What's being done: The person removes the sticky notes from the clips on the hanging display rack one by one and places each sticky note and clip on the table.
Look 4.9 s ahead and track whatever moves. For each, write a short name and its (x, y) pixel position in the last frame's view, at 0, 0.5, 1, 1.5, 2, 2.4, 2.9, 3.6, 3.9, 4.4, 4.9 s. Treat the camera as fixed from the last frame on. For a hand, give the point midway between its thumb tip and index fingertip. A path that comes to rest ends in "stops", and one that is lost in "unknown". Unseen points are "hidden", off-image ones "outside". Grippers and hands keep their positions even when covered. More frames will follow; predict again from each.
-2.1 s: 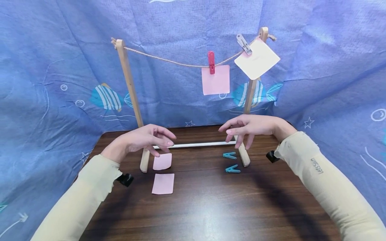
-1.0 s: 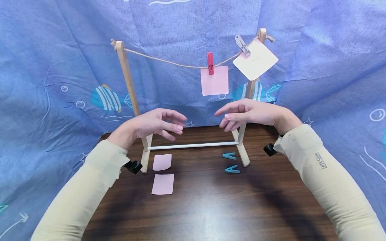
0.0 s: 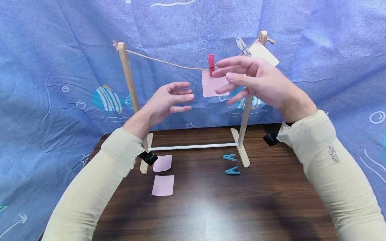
pink sticky note: (215, 82) (215, 82) (215, 82) (215, 82) (215, 83) (214, 83) (214, 84) (210, 85) stops
left hand: (191, 89) (199, 86) (206, 86) stops
right hand: (222, 71) (222, 56) (219, 53) (216, 56) (213, 58) (214, 56) (213, 58) (216, 62) (217, 64) stops

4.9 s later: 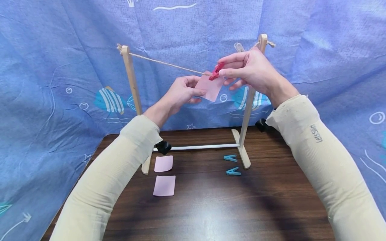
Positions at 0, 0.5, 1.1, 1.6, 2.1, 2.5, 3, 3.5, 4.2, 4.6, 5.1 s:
pink sticky note: (209, 86) (209, 86) (211, 85) (211, 86) (210, 87) (206, 92) (204, 98) (200, 108) (188, 126) (186, 141) (186, 152)
red clothespin: (217, 71) (216, 70) (218, 70) (219, 68) (220, 65) (221, 68) (225, 78) (222, 92) (217, 122) (217, 136) (219, 144)
left hand: (207, 86) (207, 86) (208, 85) (208, 86) (207, 87) (203, 92) (200, 99) (196, 109) (184, 125) (184, 139) (184, 150)
right hand: (219, 67) (220, 65) (222, 62) (225, 58) (227, 55) (229, 58) (232, 68) (228, 84) (224, 120) (223, 135) (224, 143)

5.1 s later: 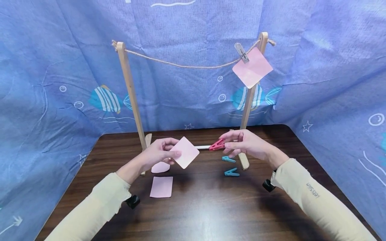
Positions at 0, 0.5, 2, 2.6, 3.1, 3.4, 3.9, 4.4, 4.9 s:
pink sticky note: (184, 153) (183, 155) (184, 161) (184, 162) stops
red clothespin: (218, 145) (217, 148) (214, 156) (214, 158) (213, 160) stops
left hand: (182, 151) (178, 155) (178, 154) (176, 153) (173, 150) (173, 151) (173, 151) (174, 148) (179, 141)
right hand: (223, 144) (221, 148) (216, 156) (217, 158) (217, 160) (217, 160) (217, 158) (219, 152) (222, 144)

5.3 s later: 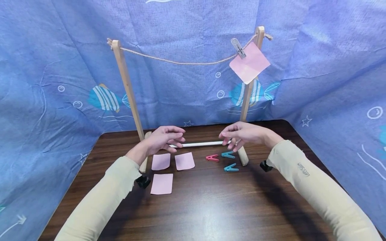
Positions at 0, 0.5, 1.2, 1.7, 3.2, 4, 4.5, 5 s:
pink sticky note: (249, 63) (249, 63) (249, 63) (249, 63) (249, 63) (245, 67) (234, 72) (230, 72)
gray clothespin: (238, 48) (238, 48) (238, 48) (238, 48) (238, 48) (235, 52) (231, 54) (231, 53)
left hand: (183, 134) (190, 135) (201, 123) (208, 107) (231, 68) (239, 68) (227, 68) (224, 67)
right hand: (222, 136) (225, 128) (229, 109) (236, 79) (258, 42) (253, 49) (249, 48) (239, 45)

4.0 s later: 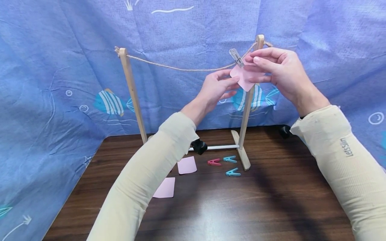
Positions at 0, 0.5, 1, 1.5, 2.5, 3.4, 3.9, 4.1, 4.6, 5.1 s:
pink sticky note: (246, 73) (235, 78) (232, 78) (230, 80) (226, 83) stops
gray clothespin: (236, 58) (232, 60) (232, 59) (232, 63) (235, 67) stops
left hand: (240, 74) (228, 73) (226, 73) (225, 76) (227, 81) (224, 83) (224, 86) stops
right hand: (253, 56) (249, 55) (240, 52) (236, 56) (239, 66) (239, 70) stops

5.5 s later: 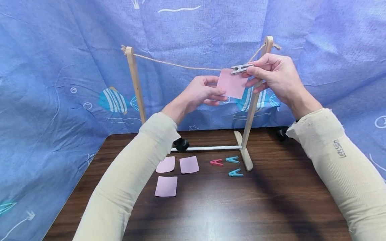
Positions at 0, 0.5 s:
left hand: (228, 86) (220, 92)

